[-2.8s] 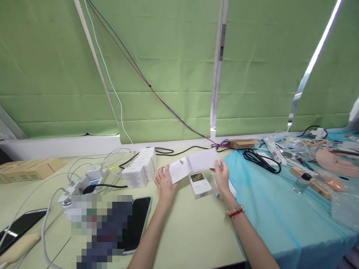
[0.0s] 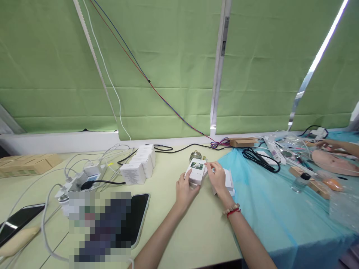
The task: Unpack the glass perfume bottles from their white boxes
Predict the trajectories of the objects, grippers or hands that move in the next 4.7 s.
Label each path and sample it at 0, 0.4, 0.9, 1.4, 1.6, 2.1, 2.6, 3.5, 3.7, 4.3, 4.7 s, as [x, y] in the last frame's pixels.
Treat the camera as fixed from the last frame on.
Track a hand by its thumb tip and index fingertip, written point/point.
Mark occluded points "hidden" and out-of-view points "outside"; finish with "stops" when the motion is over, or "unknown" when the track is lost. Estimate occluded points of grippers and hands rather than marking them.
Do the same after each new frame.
white perfume box with green picture: [197, 170] [188, 171] [188, 172] [190, 174] [189, 174] [178, 170] [182, 161] [183, 158] stops
white perfume box with dark picture: [195, 182] [189, 185] [189, 184] [189, 187] [188, 187] [178, 182] [183, 171] [188, 168] stops
left hand: [197, 186]/[191, 170] [191, 188]/[182, 175] [190, 184]/[182, 171] [193, 185]/[183, 171] [193, 190]/[174, 169] [183, 185]/[163, 172] [184, 175]/[177, 168] [187, 174]/[188, 163] [188, 173]/[187, 164] [193, 176]/[195, 168] [195, 177]/[198, 166]
right hand: [208, 163]/[205, 166] [212, 163]/[208, 164] [213, 162]/[209, 165] [213, 162]/[209, 165] [213, 162]/[209, 165] [213, 162]/[209, 165] [212, 163]/[209, 166] [211, 165]/[209, 168] [213, 167]/[212, 167] [212, 175]/[216, 167] [212, 176]/[215, 168]

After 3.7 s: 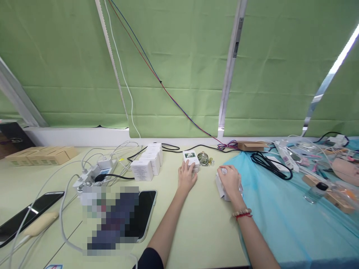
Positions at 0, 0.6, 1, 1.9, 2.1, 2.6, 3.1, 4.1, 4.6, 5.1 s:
white perfume box with printed text: [142, 171] [142, 171] [142, 171] [142, 171] [142, 171] [143, 169] [142, 168] [187, 178] [192, 180] [193, 180]
left hand: [194, 173]/[195, 164] [200, 176]/[202, 169] [201, 177]/[205, 166] [199, 175]/[199, 164] [190, 175]/[190, 164] [157, 168]/[134, 167] [152, 169]/[132, 170] [193, 180]/[180, 168] [198, 185]/[194, 171] [197, 186]/[195, 170]
right hand: [221, 168]/[220, 169] [220, 177]/[223, 168] [220, 177]/[223, 170] [219, 168]/[218, 166] [219, 167]/[217, 166] [221, 168]/[217, 167] [222, 167]/[219, 166] [196, 180]/[194, 169] [199, 184]/[195, 179] [204, 178]/[199, 182]

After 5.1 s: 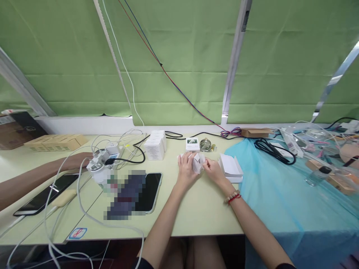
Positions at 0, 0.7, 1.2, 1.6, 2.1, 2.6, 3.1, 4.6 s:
white perfume box with printed text: [195, 163] [193, 162] [193, 160] [193, 159] [192, 159] [192, 162] [188, 160] [178, 163]
left hand: [199, 169]/[196, 154] [196, 165]/[193, 153] [197, 163]/[191, 151] [195, 164]/[192, 152] [196, 162]/[189, 151] [199, 169]/[198, 156] [193, 164]/[192, 152] [203, 169]/[204, 163]
right hand: [205, 162]/[201, 165] [208, 158]/[201, 159] [203, 160]/[197, 157] [196, 165]/[198, 160] [200, 161]/[198, 164] [204, 165]/[196, 163] [203, 163]/[197, 158] [198, 161]/[197, 162]

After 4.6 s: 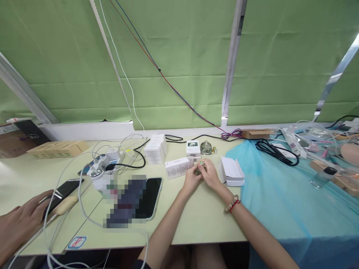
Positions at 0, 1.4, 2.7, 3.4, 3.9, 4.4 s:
left hand: [204, 173]/[204, 167] [203, 173]/[203, 171] [203, 173]/[200, 172] [201, 171]/[202, 167] [203, 172]/[201, 170] [201, 179]/[198, 178]
right hand: [198, 164]/[197, 166] [198, 166]/[198, 165] [196, 167]/[200, 168] [198, 166]/[194, 166] [198, 167]/[198, 155] [195, 170]/[201, 173]

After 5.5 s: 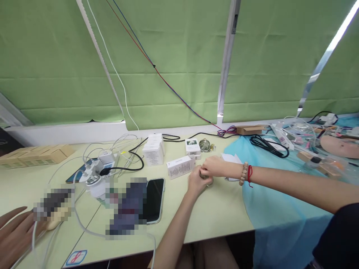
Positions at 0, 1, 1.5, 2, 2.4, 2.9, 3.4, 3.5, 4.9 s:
glass perfume bottle: [203, 174] [201, 184] [202, 186] [202, 184] [197, 176] [197, 183] stops
left hand: [209, 177]/[206, 173] [204, 189]/[207, 186] [207, 192]/[210, 188] [206, 194]/[208, 188] [200, 187]/[201, 179] [198, 185]/[200, 180] stops
right hand: [203, 170]/[209, 173] [203, 181]/[209, 186] [202, 181]/[210, 184] [201, 182]/[209, 182] [195, 181]/[200, 178] [196, 185]/[198, 181] [202, 185]/[201, 181] [202, 186]/[201, 180] [198, 181]/[204, 183]

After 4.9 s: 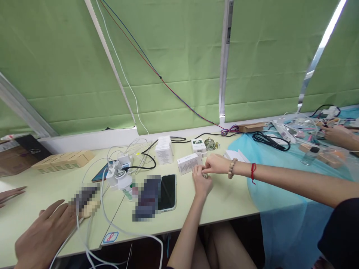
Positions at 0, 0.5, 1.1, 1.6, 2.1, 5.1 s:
glass perfume bottle: [205, 173] [207, 174] [206, 173] [209, 174] [214, 177] [209, 179]
left hand: [205, 177]/[207, 171] [207, 178]/[209, 171] [206, 176]/[208, 171] [208, 178]/[211, 175] [211, 181]/[215, 177] [212, 180]/[215, 177]
right hand: [206, 172]/[210, 174] [209, 174]/[210, 174] [207, 172]/[213, 173] [207, 173]/[213, 171] [217, 181]/[219, 177] unknown

